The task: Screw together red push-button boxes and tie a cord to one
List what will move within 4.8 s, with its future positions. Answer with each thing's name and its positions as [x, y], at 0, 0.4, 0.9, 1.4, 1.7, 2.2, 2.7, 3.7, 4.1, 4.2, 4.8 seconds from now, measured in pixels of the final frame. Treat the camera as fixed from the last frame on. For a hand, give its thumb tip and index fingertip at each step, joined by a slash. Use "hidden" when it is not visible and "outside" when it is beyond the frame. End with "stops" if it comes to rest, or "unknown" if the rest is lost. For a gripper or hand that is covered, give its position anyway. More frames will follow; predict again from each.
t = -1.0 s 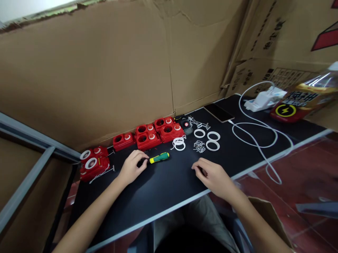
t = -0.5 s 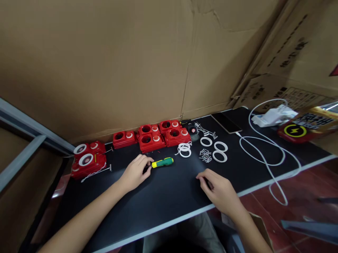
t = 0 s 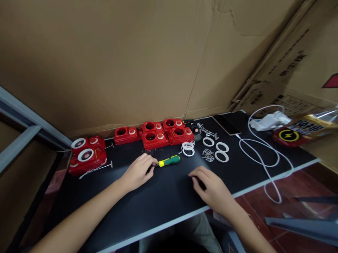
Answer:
green and yellow screwdriver: [166, 162] [170, 169] [176, 170] [175, 171] [176, 170] [178, 170] [179, 165] [182, 164] [182, 164] [182, 164] hidden
red push-button box lid: [155, 136] [155, 136] [155, 136] [154, 138] [155, 144] [158, 161] [170, 182] [169, 177] [169, 177] [168, 175] [162, 165]
white plastic ring: [187, 146] [187, 146] [187, 146] [187, 146] [187, 146] [187, 146] [187, 146] [194, 141] [198, 142] [193, 141] [158, 160]
left hand: [151, 165]/[157, 165] [154, 168]/[158, 165] [145, 159]/[154, 146] [144, 151]/[152, 143] [145, 151]/[150, 146] [148, 167]/[152, 165] [162, 188]/[168, 186] [166, 189]/[166, 171] [165, 186]/[166, 169] [165, 184]/[165, 168] [157, 173]/[153, 154]
right hand: [193, 175]/[187, 176] [176, 172]/[169, 167] [182, 174]/[175, 169] [181, 173]/[175, 169] [181, 173]/[174, 169] [183, 172]/[177, 168] [184, 169]/[179, 163] [196, 144]/[193, 144] [200, 143]/[196, 144] [194, 147]/[190, 147] [162, 164]/[160, 164]

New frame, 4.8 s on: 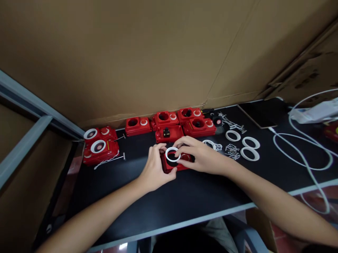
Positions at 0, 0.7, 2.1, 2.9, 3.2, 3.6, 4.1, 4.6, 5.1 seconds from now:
left hand: [171, 167]/[167, 147] [170, 166]/[170, 152] [171, 167]/[174, 153] stops
right hand: [177, 159]/[175, 158] [178, 166]/[178, 161] [178, 166]/[177, 157] [180, 164]/[181, 160] [180, 164]/[181, 161] [180, 166]/[178, 160] [178, 166]/[177, 157] stops

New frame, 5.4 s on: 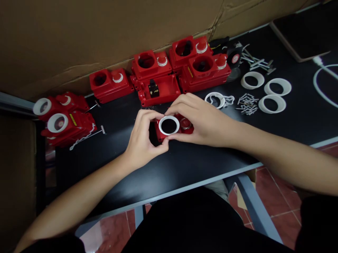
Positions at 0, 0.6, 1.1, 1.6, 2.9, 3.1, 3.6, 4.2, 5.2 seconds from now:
right hand: [167, 139]/[164, 120] [178, 128]/[167, 117] [179, 125]/[168, 117] [181, 123]/[171, 120] [176, 133]/[164, 124] [171, 134]/[164, 120] [180, 132]/[162, 117] [180, 129]/[161, 120] [184, 130]/[162, 118]

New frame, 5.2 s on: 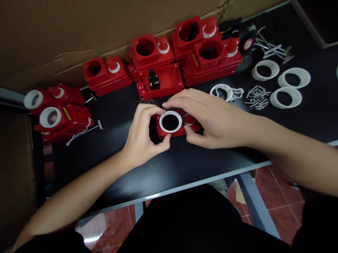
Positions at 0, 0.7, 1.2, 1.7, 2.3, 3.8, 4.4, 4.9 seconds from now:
right hand: [186, 126]/[163, 113] [173, 133]/[163, 110] [178, 122]/[165, 110] [182, 116]/[167, 107] [182, 115]/[167, 107] [182, 116]/[169, 109] [178, 129]/[162, 114] [175, 130]/[164, 109]

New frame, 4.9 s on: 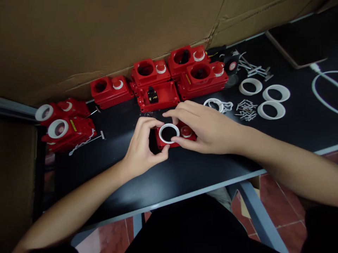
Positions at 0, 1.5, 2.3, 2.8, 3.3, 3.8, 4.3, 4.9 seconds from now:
left hand: [164, 144]/[164, 128] [164, 145]/[158, 139] [165, 145]/[161, 137] [165, 145]/[161, 137] [166, 145]/[163, 136] [165, 146]/[164, 134] stops
right hand: [173, 140]/[162, 121] [181, 139]/[158, 128] [171, 144]/[162, 121] [181, 138]/[158, 129] [175, 142]/[161, 126] [181, 142]/[160, 128] [172, 145]/[163, 127] [178, 142]/[160, 129]

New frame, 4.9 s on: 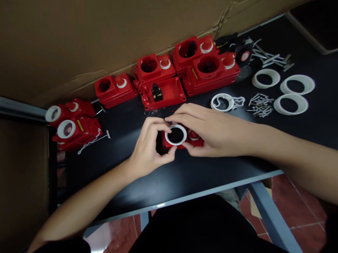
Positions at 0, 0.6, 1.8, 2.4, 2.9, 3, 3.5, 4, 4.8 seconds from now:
red push-button box lid: [183, 138] [182, 138] [165, 125] [112, 122] [139, 143] [146, 150] [152, 156] [144, 142] [144, 142]
red push-button box base: [163, 93] [163, 93] [163, 93] [162, 97] [162, 137] [168, 135] stops
white plastic ring: [176, 134] [175, 137] [152, 130] [104, 126] [133, 137] [140, 143] [150, 154] hidden hidden
left hand: [172, 145]/[172, 134] [177, 146]/[171, 133] [157, 135]/[142, 129] [110, 127]/[99, 124] [134, 134]/[131, 131] [141, 140]/[140, 138] [161, 159]/[161, 150] [160, 156]/[167, 154] [160, 155]/[170, 154]
right hand: [184, 141]/[166, 127] [181, 144]/[166, 127] [201, 82]/[188, 85] [170, 113]/[168, 99] [170, 138]/[162, 123] [169, 135]/[162, 121] [184, 127]/[179, 112] [271, 117]/[280, 103] unknown

